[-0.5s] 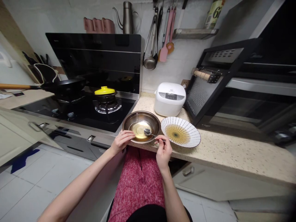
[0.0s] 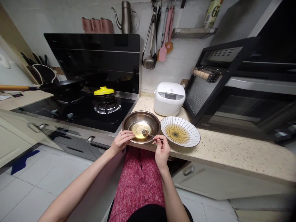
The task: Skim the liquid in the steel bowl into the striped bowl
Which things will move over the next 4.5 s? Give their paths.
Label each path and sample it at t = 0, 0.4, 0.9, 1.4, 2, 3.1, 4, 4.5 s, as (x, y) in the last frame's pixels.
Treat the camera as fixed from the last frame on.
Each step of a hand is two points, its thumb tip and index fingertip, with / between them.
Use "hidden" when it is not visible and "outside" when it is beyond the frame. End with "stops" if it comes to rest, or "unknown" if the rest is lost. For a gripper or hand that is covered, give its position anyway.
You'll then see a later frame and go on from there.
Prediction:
metal spoon: (152, 136) (151, 137) (150, 137) (153, 135) (160, 132) (179, 134) (186, 135) (172, 136)
right hand: (159, 138)/(154, 140) (158, 138)/(154, 140) (160, 137)/(156, 139) (165, 137)/(161, 139) (173, 137)/(170, 138) (185, 140)/(180, 139) (190, 142)/(185, 140) (187, 145)/(182, 145)

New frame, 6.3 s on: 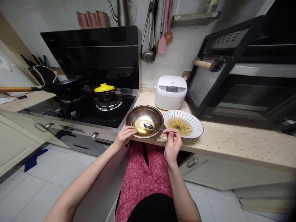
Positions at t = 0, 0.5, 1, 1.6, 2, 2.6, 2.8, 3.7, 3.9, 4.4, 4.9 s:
metal spoon: (159, 129) (170, 125) (185, 127) (182, 129) (177, 127) (156, 130) (155, 131) (153, 132) (156, 130) (167, 127) (181, 126)
right hand: (171, 131)/(167, 133) (186, 128)/(181, 129) (202, 132)/(196, 133) (184, 134)/(179, 134) (189, 137)/(183, 136) (164, 133)/(159, 134) (162, 132)/(158, 134) (164, 131)/(160, 133) (167, 131)/(164, 133) (183, 131)/(179, 133) (199, 133)/(194, 133)

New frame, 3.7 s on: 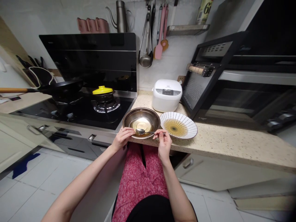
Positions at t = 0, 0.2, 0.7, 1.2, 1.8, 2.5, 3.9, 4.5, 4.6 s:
metal spoon: (150, 133) (153, 131) (164, 128) (177, 127) (177, 127) (162, 129) (152, 132) (162, 129) (165, 128)
right hand: (161, 132)/(157, 134) (164, 132)/(161, 134) (178, 132)/(174, 133) (193, 133)/(189, 134) (181, 135)/(176, 133) (173, 135)/(168, 135) (163, 131)/(159, 133) (176, 132)/(172, 133) (179, 132)/(176, 133)

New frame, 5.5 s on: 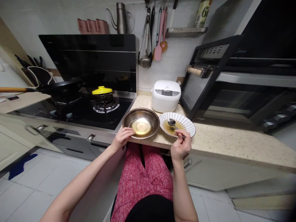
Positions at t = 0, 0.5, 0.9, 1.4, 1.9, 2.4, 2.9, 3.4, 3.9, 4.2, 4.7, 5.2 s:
metal spoon: (176, 128) (176, 128) (172, 128) (152, 132) (150, 133) (149, 133) (156, 130) (167, 128) (176, 128) (176, 128) (174, 128) (159, 129)
right hand: (181, 134)/(176, 132) (177, 134)/(173, 132) (181, 135)/(176, 134) (159, 133)/(155, 134) (157, 132)/(153, 134) (159, 131)/(156, 133) (169, 131)/(166, 132) (181, 131)/(178, 132) (189, 133)/(184, 133) (181, 134)/(177, 133) (177, 134)/(172, 133) (167, 134)/(162, 135)

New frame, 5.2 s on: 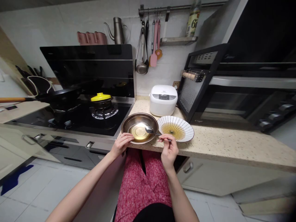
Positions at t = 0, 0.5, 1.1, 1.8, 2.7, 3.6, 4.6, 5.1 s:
metal spoon: (157, 134) (152, 136) (149, 138) (150, 137) (157, 134) (176, 132) (155, 135) (150, 137)
right hand: (166, 138)/(161, 140) (159, 137)/(155, 139) (157, 137)/(153, 139) (160, 136)/(156, 138) (170, 137)/(166, 138) (184, 137)/(179, 136) (165, 137)/(161, 138) (158, 136)/(155, 138)

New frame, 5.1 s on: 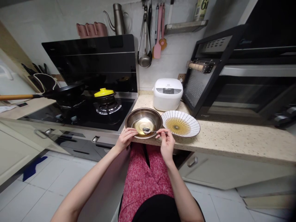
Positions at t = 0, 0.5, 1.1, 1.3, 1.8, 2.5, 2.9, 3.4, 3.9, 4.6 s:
metal spoon: (154, 132) (153, 132) (155, 131) (158, 129) (169, 127) (181, 126) stops
right hand: (163, 131)/(159, 133) (160, 131)/(157, 133) (167, 131)/(163, 132) (170, 130)/(167, 132) (183, 129)/(180, 131) (197, 130)/(192, 131) (191, 131)/(185, 131) stops

